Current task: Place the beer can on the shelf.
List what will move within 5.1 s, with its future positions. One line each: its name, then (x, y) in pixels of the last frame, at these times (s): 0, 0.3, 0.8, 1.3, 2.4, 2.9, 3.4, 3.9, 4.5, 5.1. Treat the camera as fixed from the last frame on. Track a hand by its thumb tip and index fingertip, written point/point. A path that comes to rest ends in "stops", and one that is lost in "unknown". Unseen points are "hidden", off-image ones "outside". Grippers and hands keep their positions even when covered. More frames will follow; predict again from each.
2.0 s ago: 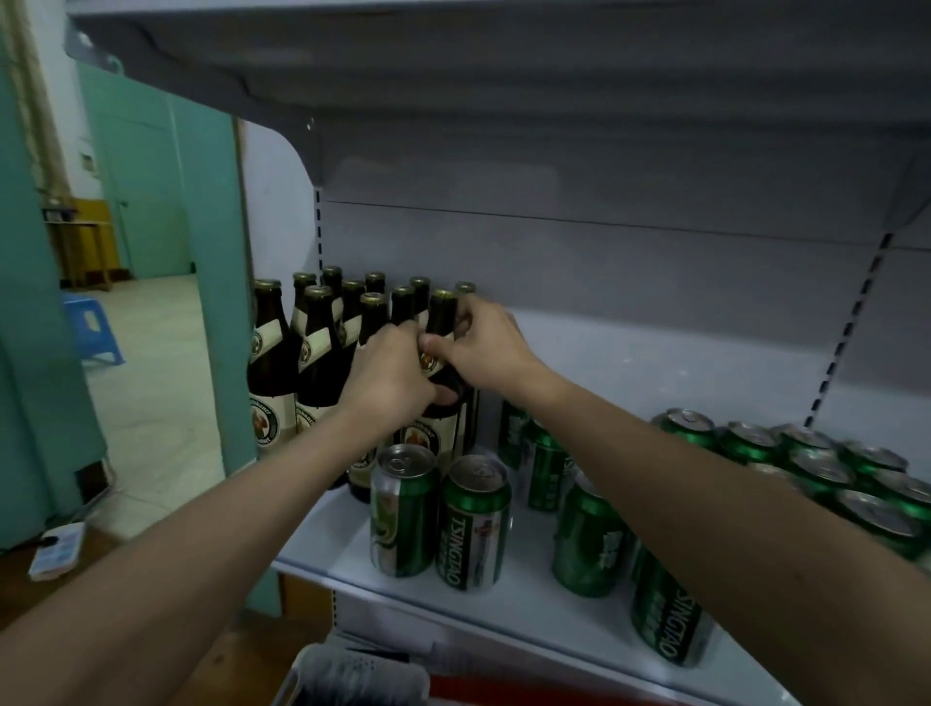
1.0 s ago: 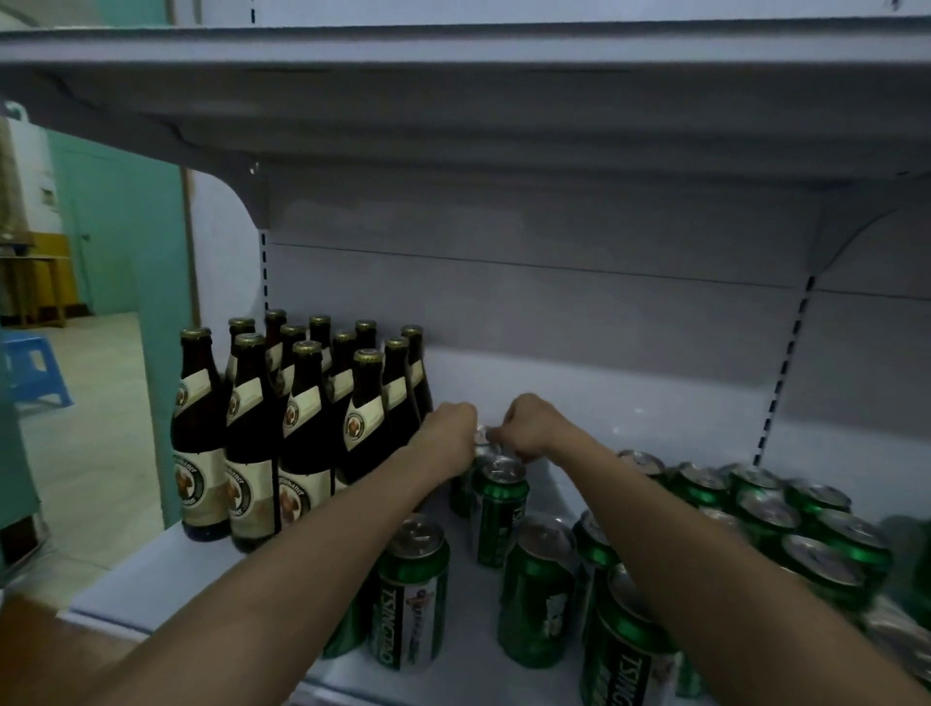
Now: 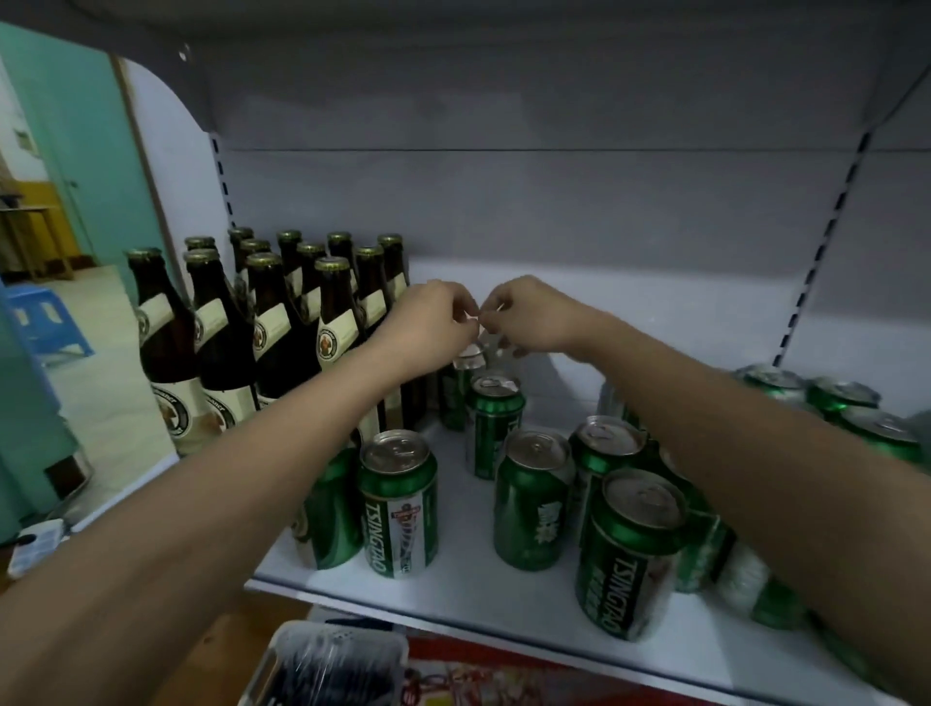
green Sprite can: (532, 501) (532, 501) (533, 504) (542, 382) (522, 363) (522, 381) (512, 375) stops
green Sprite can: (329, 517) (329, 517) (329, 517) (329, 517) (329, 517) (329, 517) (329, 517) (329, 517) (279, 476) (389, 346)
left hand: (472, 317)/(475, 310) (526, 392)/(518, 376) (536, 502)/(526, 458) (538, 356)/(531, 315) (518, 365)/(503, 348) (501, 352)/(506, 347) (485, 306)/(499, 304) (299, 392)/(308, 385) (308, 480)/(299, 395) (402, 322)/(391, 262)
right hand: (485, 314)/(485, 331) (542, 393)/(531, 388) (543, 486)/(535, 439) (547, 336)/(559, 312) (505, 343)/(532, 338) (512, 359)/(531, 371) (507, 304)/(494, 310) (311, 428)/(340, 413) (287, 436)/(303, 418) (434, 272)/(411, 269)

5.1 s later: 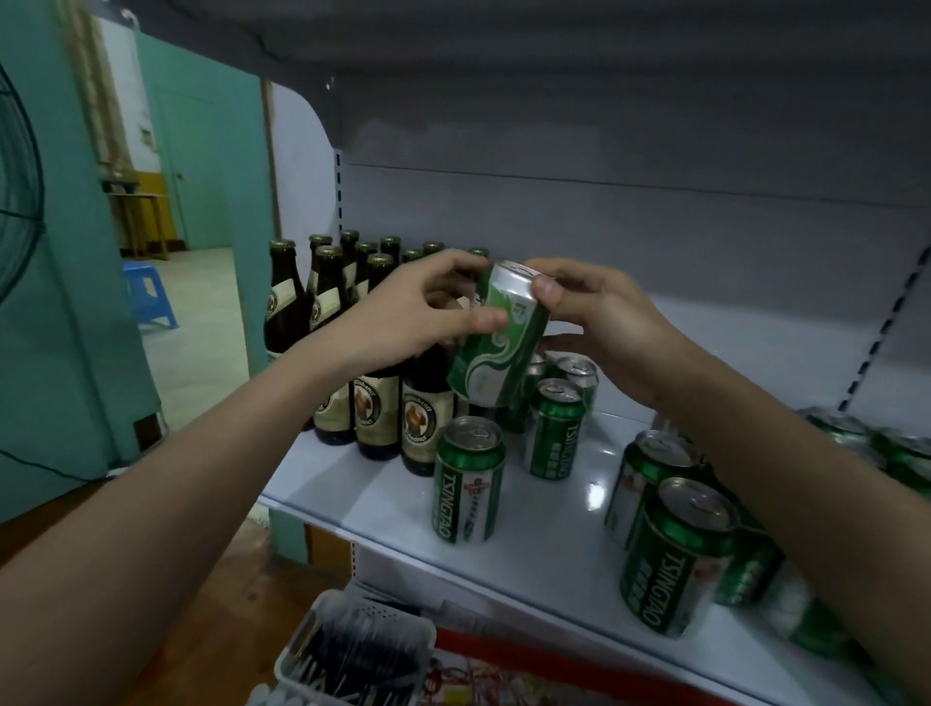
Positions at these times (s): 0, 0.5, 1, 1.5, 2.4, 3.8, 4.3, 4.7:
green Sprite can: (499, 336) (546, 334) (531, 351) (527, 397) (523, 422) stops
green Tsingtao beer can: (554, 429) (554, 429) (554, 429) (554, 429) (570, 437) (462, 326) (312, 418) (300, 429)
left hand: (507, 320)/(495, 270) (561, 345)/(536, 260) (535, 361)/(514, 303) (524, 386)/(512, 357) (573, 414)/(557, 395) (484, 322)/(458, 246) (321, 416)/(304, 349) (308, 426)/(294, 367)
right hand: (533, 282)/(511, 278) (545, 290)/(537, 291) (523, 325)/(532, 324) (521, 370)/(531, 361) (583, 404)/(586, 391) (473, 273)/(483, 261) (312, 379)/(325, 362) (293, 403)/(304, 379)

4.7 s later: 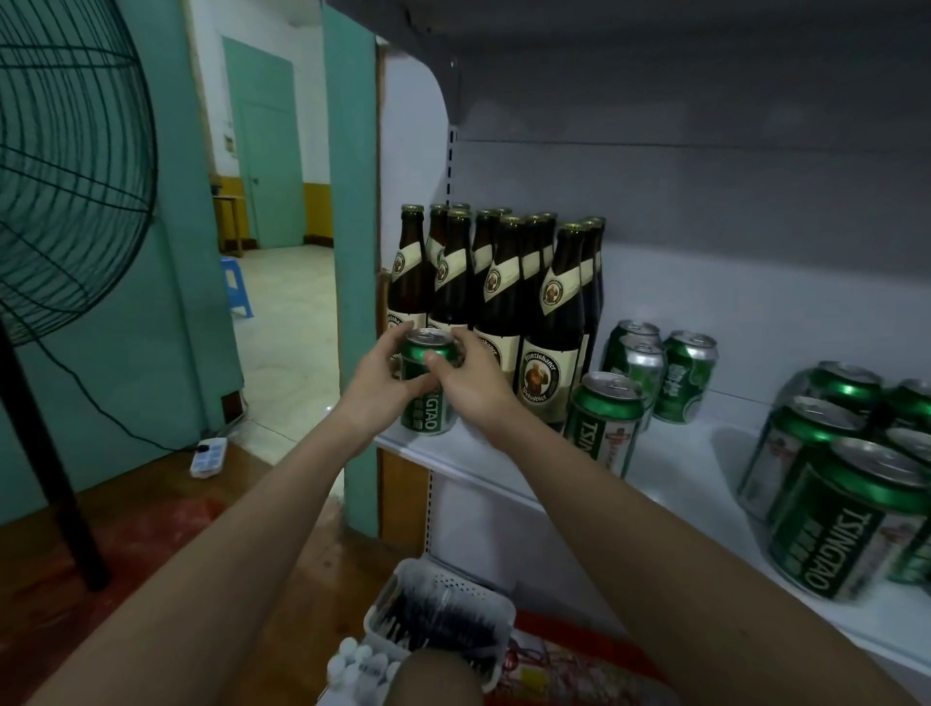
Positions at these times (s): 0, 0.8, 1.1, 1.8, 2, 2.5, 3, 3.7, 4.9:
green Tsingtao beer can: (602, 425) (601, 438) (552, 426) (512, 415) (518, 420) (518, 420) (518, 420) (518, 420) hidden
green Tsingtao beer can: (844, 520) (844, 520) (844, 520) (844, 520) (844, 520) (876, 539) (709, 468) (608, 440) (693, 437)
left hand: (438, 378)/(423, 322) (613, 463)/(571, 404) (549, 440)/(519, 392) (545, 423)/(550, 406) (674, 426)/(680, 408) (927, 524)/(887, 446) (747, 452)/(720, 389) (604, 413)/(619, 369) outside
right hand: (427, 353)/(433, 334) (609, 455)/(617, 419) (564, 461)/(583, 416) (555, 438)/(563, 408) (709, 440)/(710, 411) outside (694, 504)/(770, 415) (600, 472)/(640, 380) outside

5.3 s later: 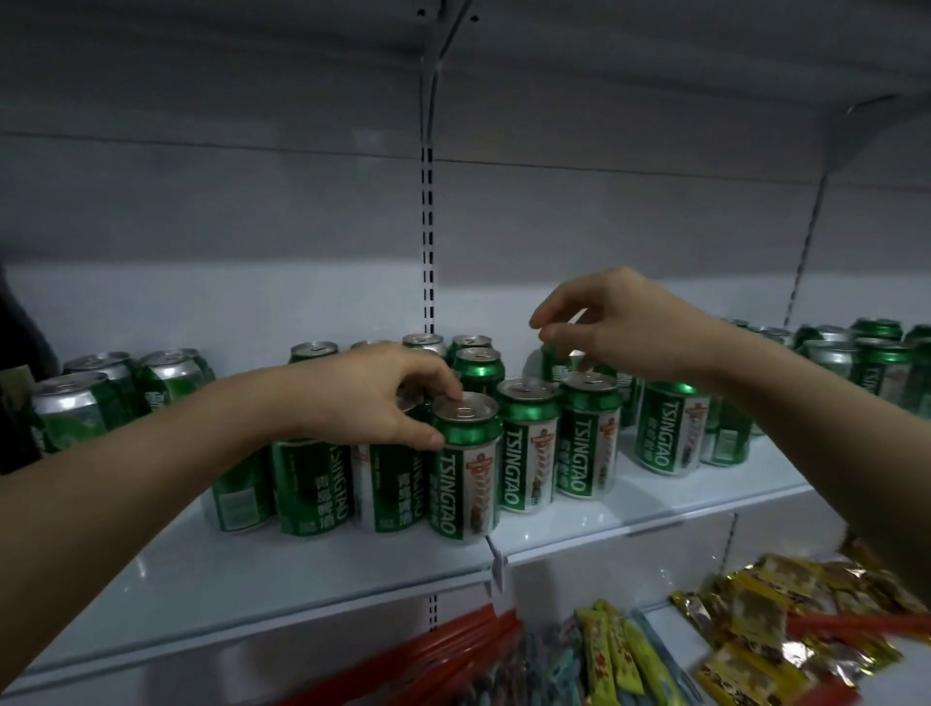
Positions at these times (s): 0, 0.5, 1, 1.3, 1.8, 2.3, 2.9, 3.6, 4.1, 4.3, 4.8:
green Sprite can: (560, 362) (560, 362) (560, 362) (560, 362) (560, 362) (575, 359) (520, 188) (172, 237) (75, 359) (77, 378) (80, 335)
left hand: (450, 438)/(470, 393) (519, 457)/(501, 385) (522, 441)/(498, 394) (511, 350)/(496, 350) (569, 342)/(552, 313) (563, 371)/(556, 359) (512, 192)/(489, 167) (221, 284)/(211, 240) (144, 408)/(152, 362) (148, 423)/(155, 377) (283, 347)/(271, 324)
right hand: (546, 327)/(531, 327) (556, 401)/(556, 371) (574, 388)/(564, 375) (570, 375)/(558, 374) (596, 324)/(600, 314) (566, 358)/(583, 350) (513, 166)/(520, 166) (201, 250)/(219, 237) (134, 381)/(167, 373) (142, 401)/(175, 394) (286, 306)/(301, 309)

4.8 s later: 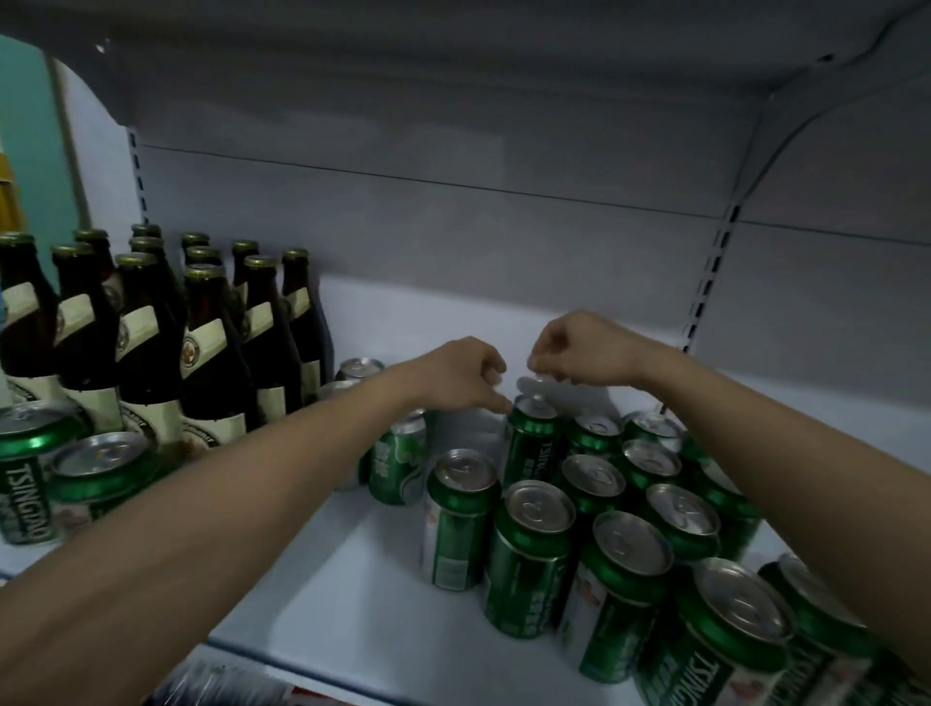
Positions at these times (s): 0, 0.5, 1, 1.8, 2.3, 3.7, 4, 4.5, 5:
green Tsingtao beer can: (531, 438) (536, 433) (460, 373) (309, 497) (305, 471) stops
green Tsingtao beer can: (528, 559) (528, 559) (528, 559) (528, 559) (528, 559) (537, 570) (505, 558) (334, 570) (318, 624)
left hand: (514, 407)/(502, 370) (529, 418)/(523, 398) (454, 342)/(463, 292) (284, 483)/(326, 429) (483, 487)/(483, 416) (554, 560)/(549, 485) (517, 555)/(526, 493) (339, 550)/(369, 489) (506, 487)/(510, 428)
right hand: (525, 363)/(536, 364) (543, 428)/(557, 400) (455, 341)/(479, 307) (302, 468)/(305, 462) (477, 438)/(489, 429) (553, 533)/(542, 465) (510, 526)/(512, 472) (339, 533)/(373, 533) (518, 419)/(528, 409)

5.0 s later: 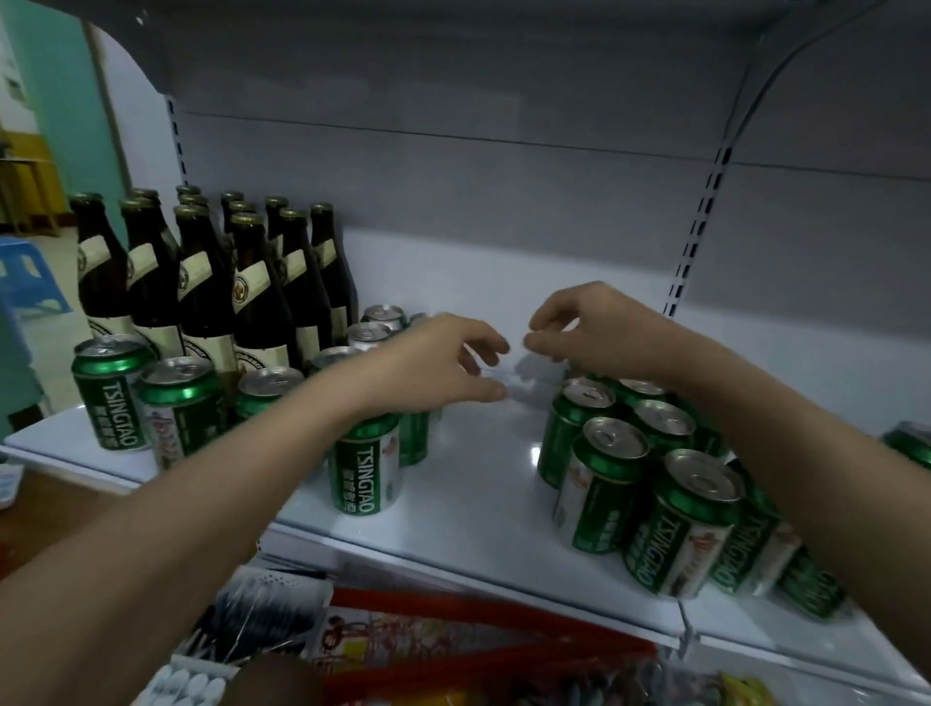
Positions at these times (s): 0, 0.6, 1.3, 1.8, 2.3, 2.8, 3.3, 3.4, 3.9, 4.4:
green Tsingtao beer can: (575, 429) (552, 428) (440, 453) (457, 462) (457, 462) (457, 462) (461, 457) (462, 457) (466, 452) (503, 478)
green Tsingtao beer can: (640, 392) (640, 392) (640, 392) (640, 392) (647, 373) (567, 309) (440, 494) (424, 506) (415, 498) (453, 518)
left hand: (509, 392)/(513, 348) (549, 423)/(543, 376) (454, 424)/(457, 380) (619, 389)/(622, 357) (628, 361)/(632, 322) (587, 301)/(603, 228) (469, 486)/(465, 423) (451, 502)/(452, 443) (461, 453)/(461, 375) (740, 374)/(732, 356)
right hand: (519, 337)/(529, 332) (544, 396)/(549, 356) (446, 379)/(456, 363) (637, 364)/(664, 366) (631, 352)/(646, 318) (528, 234)/(556, 226) (420, 423)/(451, 403) (413, 447)/(438, 431) (443, 423)/(450, 397) (781, 335)/(781, 362)

